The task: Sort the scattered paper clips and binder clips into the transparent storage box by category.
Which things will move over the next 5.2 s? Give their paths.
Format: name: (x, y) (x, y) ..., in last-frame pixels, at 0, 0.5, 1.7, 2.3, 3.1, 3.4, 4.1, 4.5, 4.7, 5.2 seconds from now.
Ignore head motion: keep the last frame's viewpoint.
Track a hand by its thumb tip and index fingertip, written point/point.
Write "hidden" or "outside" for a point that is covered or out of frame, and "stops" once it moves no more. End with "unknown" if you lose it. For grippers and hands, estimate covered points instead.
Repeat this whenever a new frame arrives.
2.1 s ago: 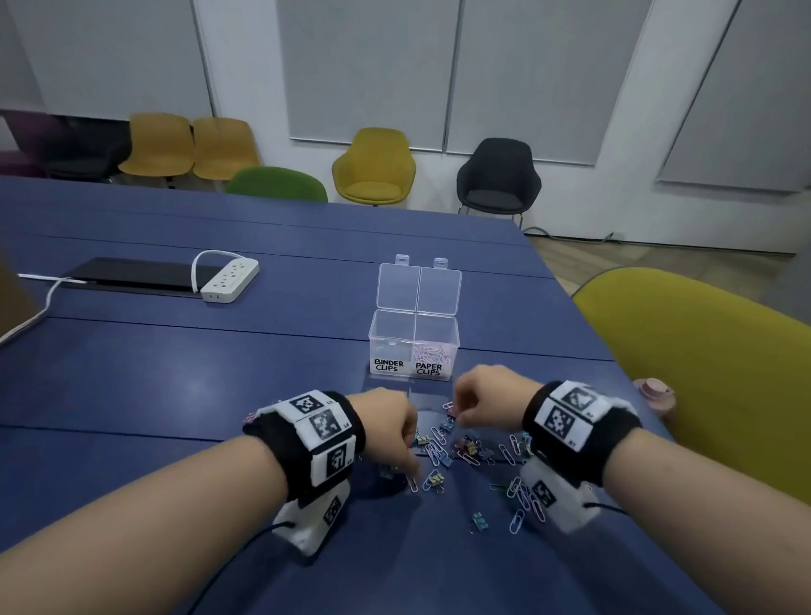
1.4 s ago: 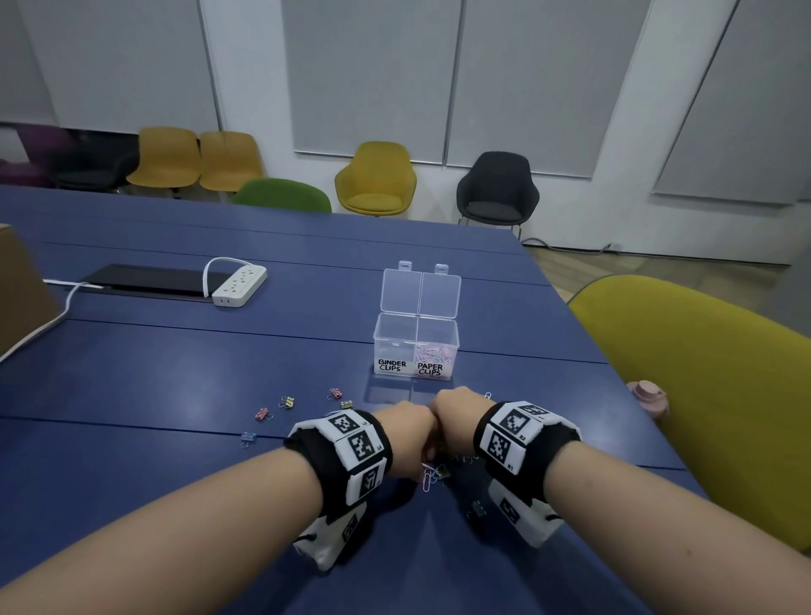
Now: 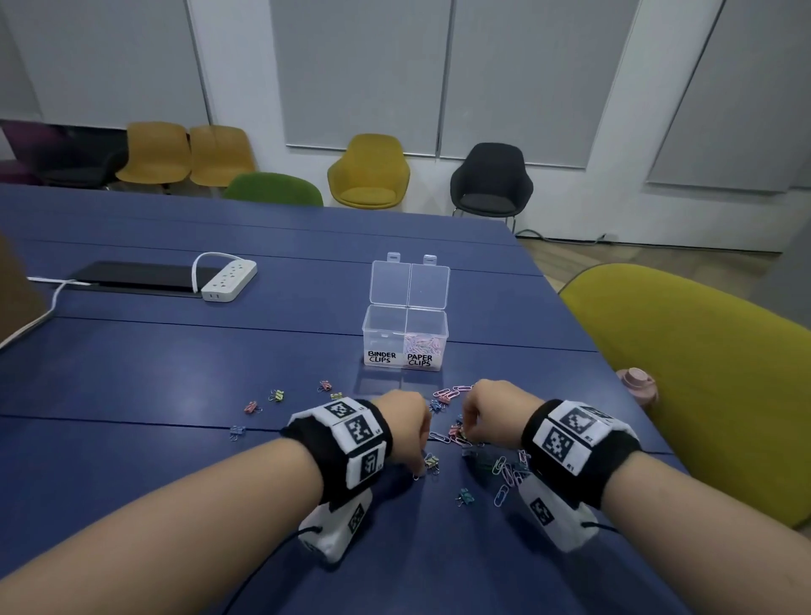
yellow binder clip: hidden hidden hidden hidden hidden hidden (475, 425) (474, 425) (477, 427) (488, 393)
left hand: (423, 469)/(417, 449) (434, 457)/(434, 431) (443, 435)/(445, 439) (431, 388)/(435, 390) (455, 451)/(461, 433) (469, 447)/(466, 441) (475, 414)/(470, 415) (470, 412)/(468, 418) (475, 417)/(472, 418) (471, 394)/(471, 396)
right hand: (470, 426)/(469, 435) (474, 443)/(477, 433) (485, 456)/(482, 458) (471, 439)/(474, 434) (529, 421)/(532, 427) (503, 439)/(512, 447) (491, 427)/(489, 421) (478, 428)/(492, 442) (485, 431)/(499, 442) (495, 396)/(503, 406)

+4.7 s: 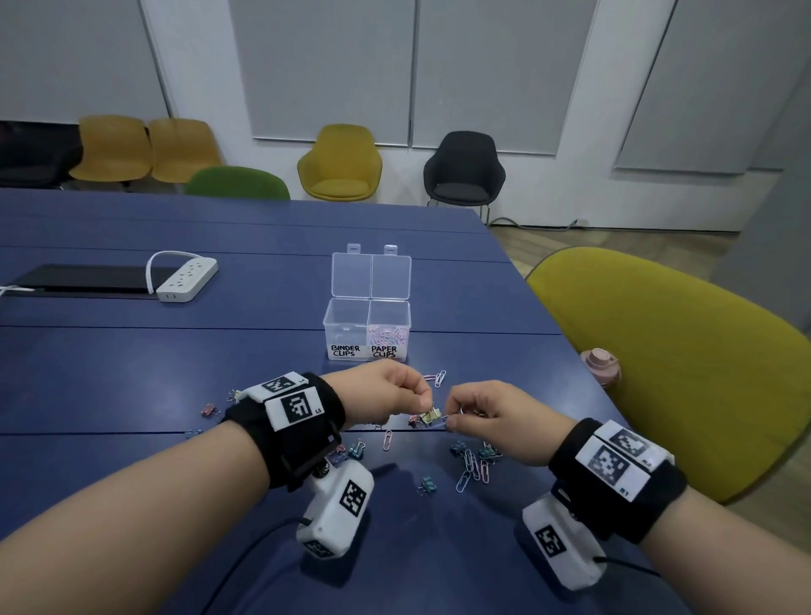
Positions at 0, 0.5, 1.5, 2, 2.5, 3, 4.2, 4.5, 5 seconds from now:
yellow binder clip: (431, 416) (437, 380) (367, 365) (346, 370) hidden hidden (265, 453) stops
bunch of pink and blue paper clips: hidden hidden (418, 382) (434, 375) hidden hidden hidden hidden hidden
left hand: (433, 406)/(429, 408) (424, 383)/(424, 385) (373, 369)/(374, 378) (343, 371)/(341, 384) (349, 405)/(344, 405) (385, 421)/(375, 424) (455, 476)/(446, 467) (432, 446)/(419, 451) (404, 396)/(406, 398)
right hand: (444, 420)/(456, 430) (450, 385)/(456, 394) (383, 377)/(387, 384) (426, 365)/(438, 373) (456, 368)/(456, 359) (489, 461)/(502, 462) (479, 462)/(468, 455) (463, 455)/(461, 453) (448, 456)/(457, 452)

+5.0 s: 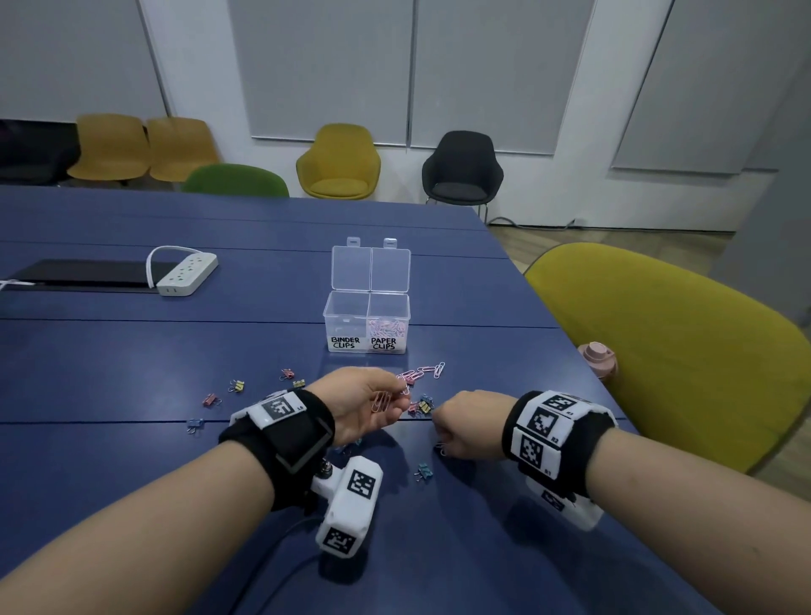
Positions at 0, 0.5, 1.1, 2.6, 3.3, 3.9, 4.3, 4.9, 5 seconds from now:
bunch of pastel paper clips: (381, 402) hidden hidden (380, 387) (348, 271) hidden hidden hidden hidden
bunch of pink and blue paper clips: hidden (516, 366) (545, 394) (465, 380) hidden hidden hidden hidden hidden
left hand: (404, 384)/(406, 386) (420, 358)/(415, 370) (477, 444)/(484, 414) (401, 370)/(402, 364) (357, 256)/(362, 262) (349, 248)/(371, 268) (400, 313)/(404, 318) (420, 381)/(416, 371) (417, 381)/(414, 371)
right hand: (447, 444)/(456, 441) (505, 354)/(517, 357) (538, 382)/(536, 377) (459, 369)/(468, 367) (403, 274)/(415, 271) (389, 245)/(379, 268) (463, 332)/(464, 335) (456, 384)/(451, 383) (458, 383)/(453, 381)

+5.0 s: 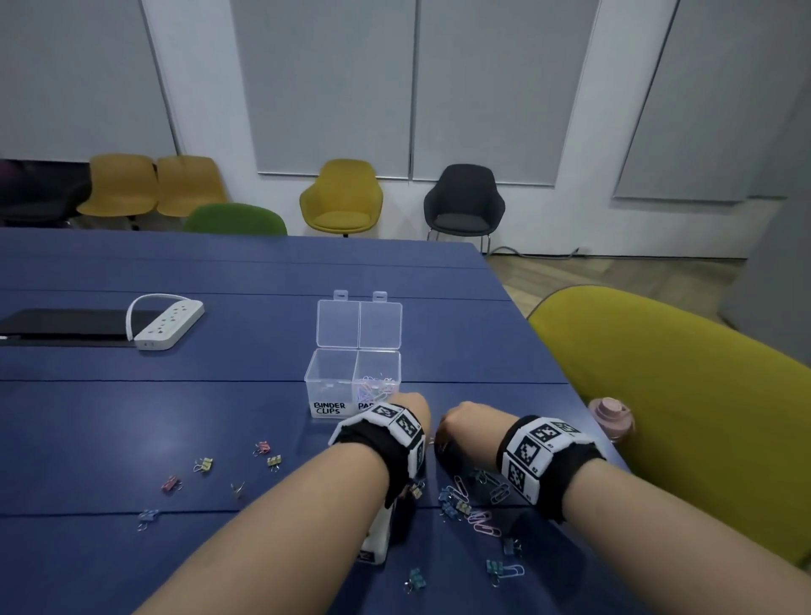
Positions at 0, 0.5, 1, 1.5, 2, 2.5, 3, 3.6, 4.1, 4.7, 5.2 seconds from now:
bunch of pastel paper clips: hidden hidden hidden hidden hidden (427, 437) hidden hidden hidden (416, 440) (425, 486)
bunch of pink and blue paper clips: hidden hidden hidden hidden hidden (532, 446) hidden hidden hidden hidden (554, 536)
left hand: (409, 454)/(406, 441) (411, 450)/(401, 449) (416, 442)/(411, 441) (437, 425)/(455, 423) (440, 457)/(435, 458) (432, 427)/(440, 426) (477, 495)/(483, 475) (444, 502)/(457, 486) (450, 502)/(446, 496) (432, 430)/(428, 435) (437, 475)/(458, 470)
right hand: (455, 457)/(450, 452) (461, 441)/(463, 450) (458, 447)/(463, 451) (522, 446)/(523, 442) (494, 493)/(491, 478) (514, 436)/(524, 436) (521, 404)/(513, 405) (545, 523)/(533, 521) (500, 513)/(490, 514) (485, 510)/(490, 515) (541, 519)/(528, 512)

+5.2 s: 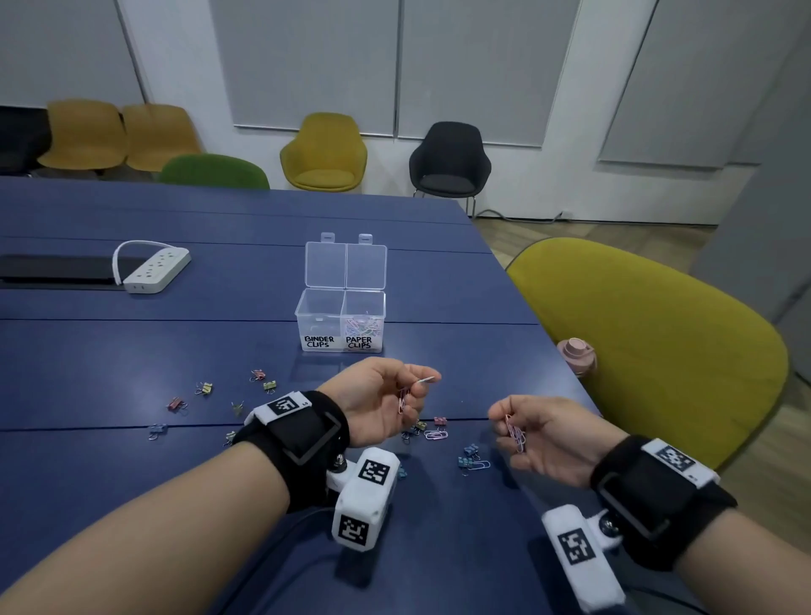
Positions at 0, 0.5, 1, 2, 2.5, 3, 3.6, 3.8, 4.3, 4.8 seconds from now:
bunch of pastel paper clips: (407, 394) hidden hidden hidden hidden (290, 417) hidden hidden hidden hidden
blue paper clip: (479, 465) (470, 477) (460, 489) hidden hidden hidden hidden hidden hidden hidden
left hand: (417, 386)/(435, 380) (441, 422)/(439, 436) (373, 446)/(402, 450) (341, 467)/(333, 473) (340, 474)/(315, 483) (300, 411)/(296, 408) (363, 467)/(336, 473) (359, 443)/(344, 463) (356, 281)/(359, 274) (312, 264)/(317, 276)
right hand: (506, 422)/(494, 415) (500, 459)/(476, 464) (495, 496)/(489, 501) (423, 441)/(427, 441) (428, 435)/(426, 434) (430, 439)/(426, 440) (408, 416)/(423, 431) (414, 410)/(422, 409) (411, 291)/(395, 291) (410, 304)/(402, 298)

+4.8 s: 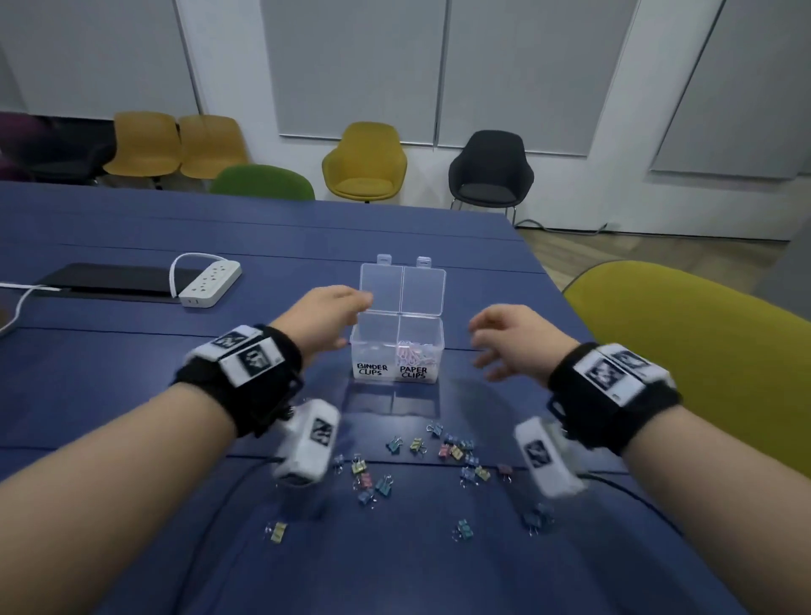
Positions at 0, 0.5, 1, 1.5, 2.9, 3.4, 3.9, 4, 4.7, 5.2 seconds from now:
yellow binder clip: (276, 531) (276, 531) (276, 531) (276, 531) (276, 531) (276, 531) (285, 558) (296, 552) (350, 519) (353, 514)
teal binder clip: (463, 530) (463, 530) (463, 530) (463, 530) (463, 530) (463, 530) (461, 528) (439, 532) (415, 541) (415, 538)
handful of colored binder clips: hidden hidden (388, 452) (370, 459) (375, 355) stops
pile of colored binder clips: (412, 463) (412, 463) (367, 484) (368, 485) (379, 468) stops
left hand: (373, 291)/(377, 303) (247, 504)/(256, 434) (332, 473)/(344, 439) (354, 469)/(353, 456) (329, 415)/(347, 394) (331, 463)/(340, 447) (310, 511)/(331, 461) (318, 508)/(336, 464) (339, 527)/(343, 472) (344, 473)/(348, 466)
right hand: (476, 337)/(468, 331) (506, 530)/(506, 462) (417, 490)/(418, 439) (404, 467)/(396, 457) (451, 415)/(429, 394) (490, 484)/(444, 466) (472, 530)/(454, 471) (466, 516)/(447, 466) (421, 548)/(435, 476) (413, 481)/(408, 457)

